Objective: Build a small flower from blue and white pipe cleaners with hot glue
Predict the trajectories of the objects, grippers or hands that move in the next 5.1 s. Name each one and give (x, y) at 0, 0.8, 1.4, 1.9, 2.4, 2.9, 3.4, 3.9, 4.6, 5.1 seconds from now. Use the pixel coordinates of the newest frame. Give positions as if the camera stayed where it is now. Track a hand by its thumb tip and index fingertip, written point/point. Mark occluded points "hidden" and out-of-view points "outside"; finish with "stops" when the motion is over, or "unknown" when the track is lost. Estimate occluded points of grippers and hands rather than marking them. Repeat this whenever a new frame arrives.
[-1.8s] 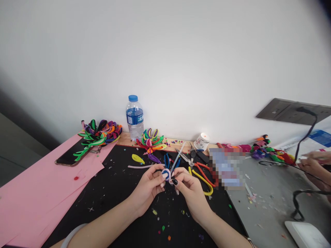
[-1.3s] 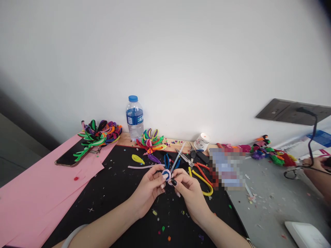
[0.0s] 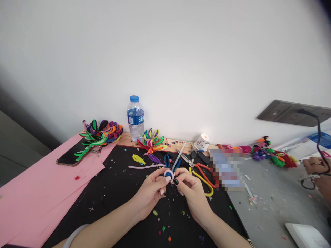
right hand: (175, 179)/(176, 187) (175, 179)/(177, 189) (174, 179)/(176, 188) (175, 180)/(176, 188) (174, 180)/(176, 188) (174, 181)/(176, 188) (174, 180)/(176, 188) (174, 180)/(175, 187) (176, 178)/(176, 185) (181, 172)/(179, 178)

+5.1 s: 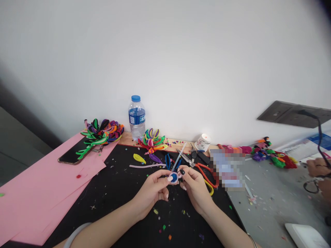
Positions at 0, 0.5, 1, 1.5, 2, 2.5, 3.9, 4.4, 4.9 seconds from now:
blue and white pipe cleaner coil: (174, 178) (173, 182) (173, 180) (173, 180) (172, 179) (172, 181) (168, 174) stops
pink hot glue gun: hidden hidden hidden (275, 188) (275, 188) (275, 188) hidden (269, 173) (212, 173)
left hand: (172, 177)/(174, 175) (175, 182)/(172, 176) (175, 186)/(173, 175) (177, 190)/(173, 175) (173, 182)/(172, 173) (174, 185)/(173, 175) (168, 173)/(167, 169) stops

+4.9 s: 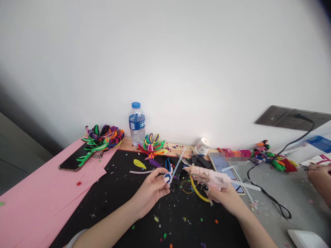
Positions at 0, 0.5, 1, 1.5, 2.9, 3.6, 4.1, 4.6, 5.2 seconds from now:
pink hot glue gun: (211, 178) (200, 185) (201, 184) (202, 184) (203, 184) (204, 185) (201, 186) (203, 184) (205, 183)
right hand: (205, 185)/(199, 173) (195, 192)/(191, 188) (196, 192)/(191, 189) (195, 191)/(189, 180) (196, 191)/(190, 180) (197, 193)/(190, 184) (196, 194)/(191, 188) (196, 191)/(190, 181) (197, 189)/(190, 178)

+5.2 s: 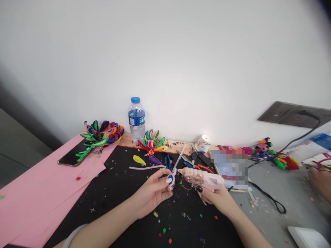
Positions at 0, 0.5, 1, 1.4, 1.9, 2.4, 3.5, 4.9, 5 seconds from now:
blue and white pipe cleaner coil: (171, 180) (171, 180) (171, 180) (171, 181) (170, 179) (170, 179) (173, 186) (175, 192) (175, 192)
pink hot glue gun: (205, 180) (202, 182) (204, 180) (209, 173) (237, 163) (258, 174) (264, 182) stops
left hand: (170, 180)/(170, 174) (170, 179)/(171, 174) (170, 180)/(170, 174) (171, 181)/(171, 175) (170, 179)/(171, 174) (170, 179)/(171, 174) (175, 185)/(176, 183) (176, 193)/(178, 183) (176, 193)/(178, 182)
right hand: (198, 186)/(190, 174) (196, 191)/(192, 185) (197, 187)/(190, 178) (201, 179)/(196, 170) (234, 166)/(236, 164) (257, 179)/(261, 178) (191, 181)/(180, 180) (187, 183)/(185, 189) (187, 183)/(185, 189)

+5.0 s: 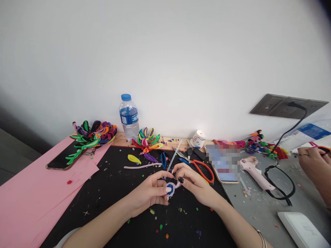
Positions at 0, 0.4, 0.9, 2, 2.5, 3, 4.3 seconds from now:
blue and white pipe cleaner coil: (170, 189) (170, 187) (169, 185) (168, 183) (168, 182) (169, 183) (170, 186)
left hand: (171, 189)/(173, 179) (170, 188)/(172, 180) (170, 185)/(171, 181) (168, 182)/(169, 177) (169, 181)/(169, 176) (170, 183)/(170, 176) (171, 184)/(170, 174)
right hand: (181, 179)/(180, 185) (181, 177)/(180, 184) (182, 178)/(181, 184) (181, 184)/(175, 186) (177, 186)/(173, 188) (174, 187)/(175, 188) (171, 190)/(168, 182)

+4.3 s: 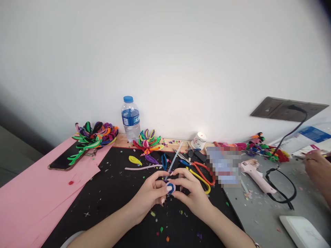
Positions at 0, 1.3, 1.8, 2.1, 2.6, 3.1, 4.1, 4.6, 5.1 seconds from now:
blue and white pipe cleaner coil: (171, 187) (176, 186) (176, 183) (175, 185) (174, 185) (173, 183) (174, 183) (173, 185) (172, 190)
left hand: (172, 186)/(171, 176) (170, 180)/(172, 181) (169, 188)/(170, 182) (168, 189)/(172, 188) (167, 187)/(171, 189) (165, 184)/(169, 186) (167, 187)/(170, 188) (168, 190)/(176, 184) (168, 193)/(179, 189)

